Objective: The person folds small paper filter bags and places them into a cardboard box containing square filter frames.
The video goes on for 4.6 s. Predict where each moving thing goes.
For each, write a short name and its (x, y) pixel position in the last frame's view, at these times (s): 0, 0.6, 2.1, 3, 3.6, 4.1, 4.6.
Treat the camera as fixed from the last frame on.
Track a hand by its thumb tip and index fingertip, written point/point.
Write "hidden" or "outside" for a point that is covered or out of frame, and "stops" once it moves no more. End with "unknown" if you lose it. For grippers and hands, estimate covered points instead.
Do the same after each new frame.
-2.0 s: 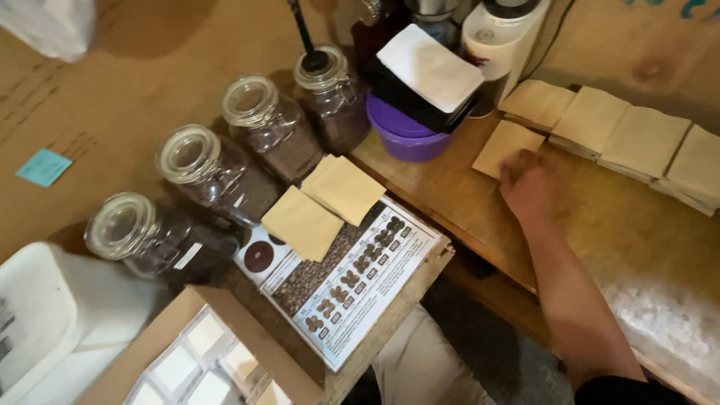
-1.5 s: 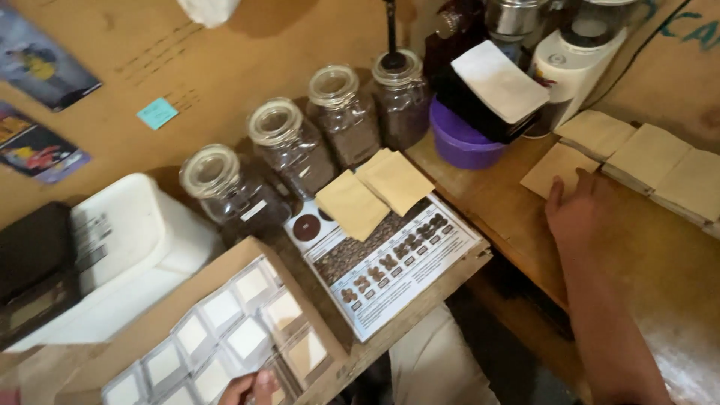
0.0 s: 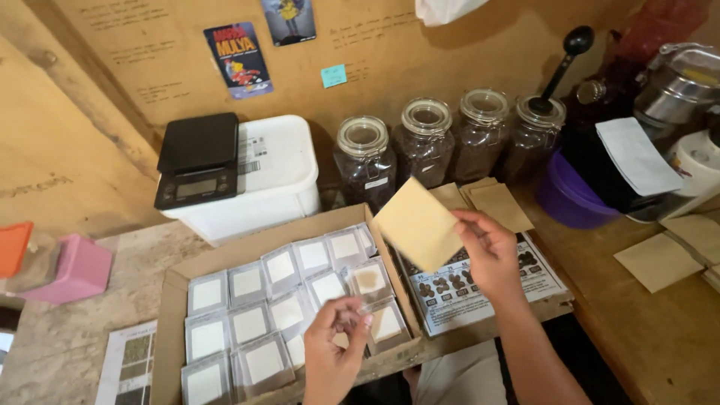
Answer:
brown paper pouch: (420, 224) (343, 316) (293, 333) (294, 354) (287, 364) (299, 361) (296, 372)
left hand: (368, 317)/(364, 305) (316, 342)/(314, 351) (318, 353)/(316, 367) (273, 360)/(265, 313) (273, 365)/(243, 338) (282, 368)/(252, 328) (261, 383)/(224, 344)
right hand: (458, 228)/(450, 216) (367, 323)/(360, 302) (337, 355)/(328, 354) (333, 367)/(316, 369) (335, 374)/(331, 368) (335, 389)/(328, 380) (337, 400)/(335, 390)

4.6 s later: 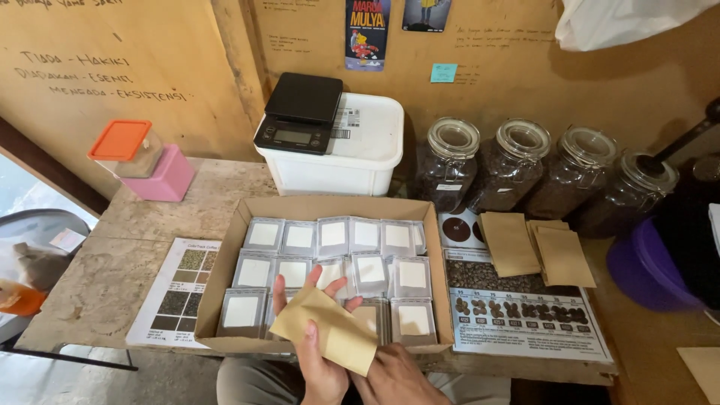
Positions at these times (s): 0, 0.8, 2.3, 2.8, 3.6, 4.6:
brown paper pouch: (325, 330) (339, 314) (280, 277) (280, 275) (275, 274) (274, 278)
white square drip filter bag: (396, 236) (396, 236) (399, 235) (373, 259) (329, 298) (313, 297)
left hand: (310, 323)/(281, 279) (334, 316)/(311, 267) (254, 272)/(256, 252) (251, 271)/(256, 253) (245, 277)/(254, 257) (243, 280)/(252, 256)
right hand: (353, 371)/(352, 361) (344, 366)/(348, 343) (406, 242)/(400, 243) (382, 250)/(373, 245) (337, 306)/(344, 303) (323, 301)/(318, 295)

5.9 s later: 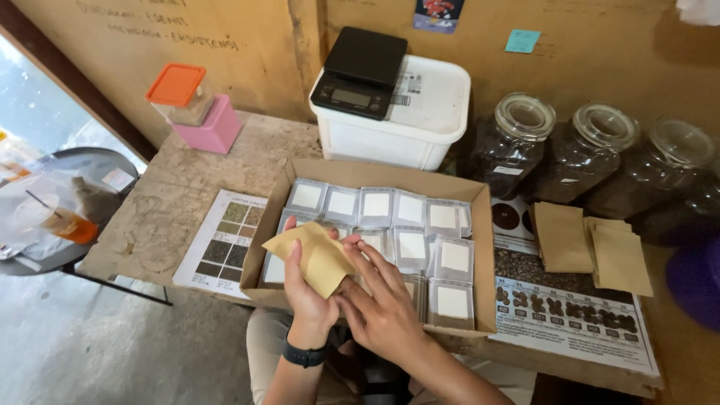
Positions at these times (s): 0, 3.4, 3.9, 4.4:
brown paper pouch: (312, 256) outside outside outside
brown paper pouch: (562, 237) (562, 237) (562, 237) (567, 223)
right hand: (339, 295)/(336, 278) outside outside (549, 244)/(568, 240)

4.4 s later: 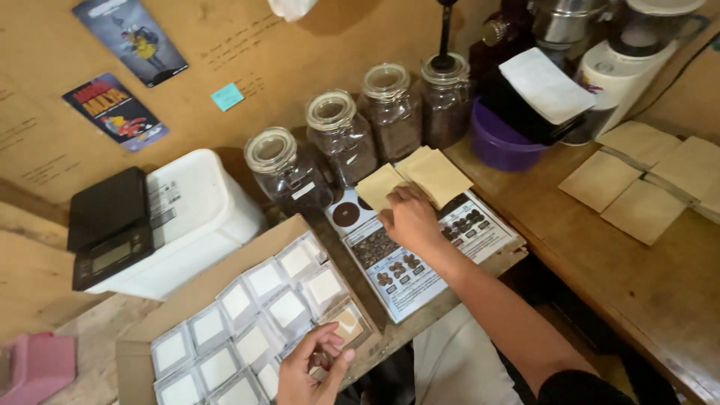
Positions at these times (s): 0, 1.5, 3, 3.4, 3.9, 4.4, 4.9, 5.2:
brown paper pouch: (382, 188) (284, 341) (239, 368) (256, 375) (254, 362) (252, 373) (251, 394) (255, 394)
left hand: (348, 347)/(339, 325) (250, 381)/(227, 368) (253, 395)/(256, 396) (259, 393)/(257, 401) (264, 383)/(265, 387) outside/(202, 364) (210, 404)/(181, 367) outside/(198, 357)
right hand: (381, 214)/(391, 200) (300, 343)/(294, 324) (280, 395)/(263, 378) (278, 371)/(263, 366) (279, 385)/(265, 369) (292, 374)/(291, 380) (296, 404)/(285, 399) (307, 400)/outside

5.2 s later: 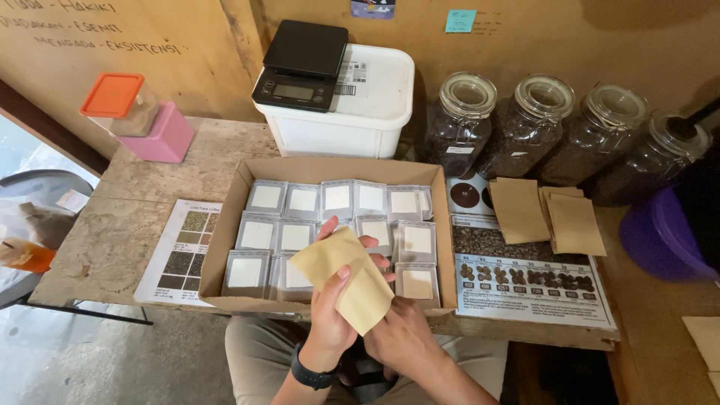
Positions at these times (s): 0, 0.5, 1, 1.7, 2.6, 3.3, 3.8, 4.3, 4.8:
brown paper pouch: (342, 279) (344, 277) (295, 251) (293, 246) (288, 244) (290, 255) (291, 261) (299, 266) (324, 237)
white square drip filter bag: (416, 240) (416, 240) (416, 240) (404, 238) (388, 278) (359, 294) (362, 292) (360, 295) (374, 271)
left hand: (349, 268)/(339, 220) (335, 271)/(328, 220) (267, 240)/(282, 216) (255, 232)/(278, 214) (252, 237)/(272, 220) (259, 250)/(267, 210) (265, 262)/(262, 210) (285, 274)/(270, 218) (302, 261)/(271, 212)
right hand: (373, 315)/(367, 317) (354, 315)/(359, 310) (388, 274)/(370, 261) (402, 251)/(418, 252) (398, 261)/(383, 249) (356, 278)/(351, 268) (363, 276)/(358, 266) (361, 280)/(359, 262) (369, 271)/(378, 251)

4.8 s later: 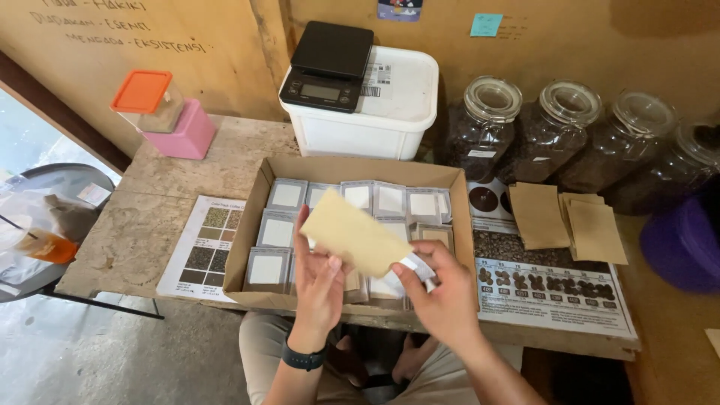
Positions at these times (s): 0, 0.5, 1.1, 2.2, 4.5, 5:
brown paper pouch: (354, 234) (325, 251) (327, 255) (356, 273) outside outside
white square drip filter bag: (403, 270) (359, 281) (358, 287) hidden hidden hidden
left hand: (336, 257)/(302, 208) (304, 242)/(308, 212) (317, 250)/(312, 214) (338, 271)/(351, 225) unknown
right hand: (397, 269)/(407, 250) (374, 288)/(374, 278) (367, 293)/(363, 275) (382, 301)/(375, 270) outside outside

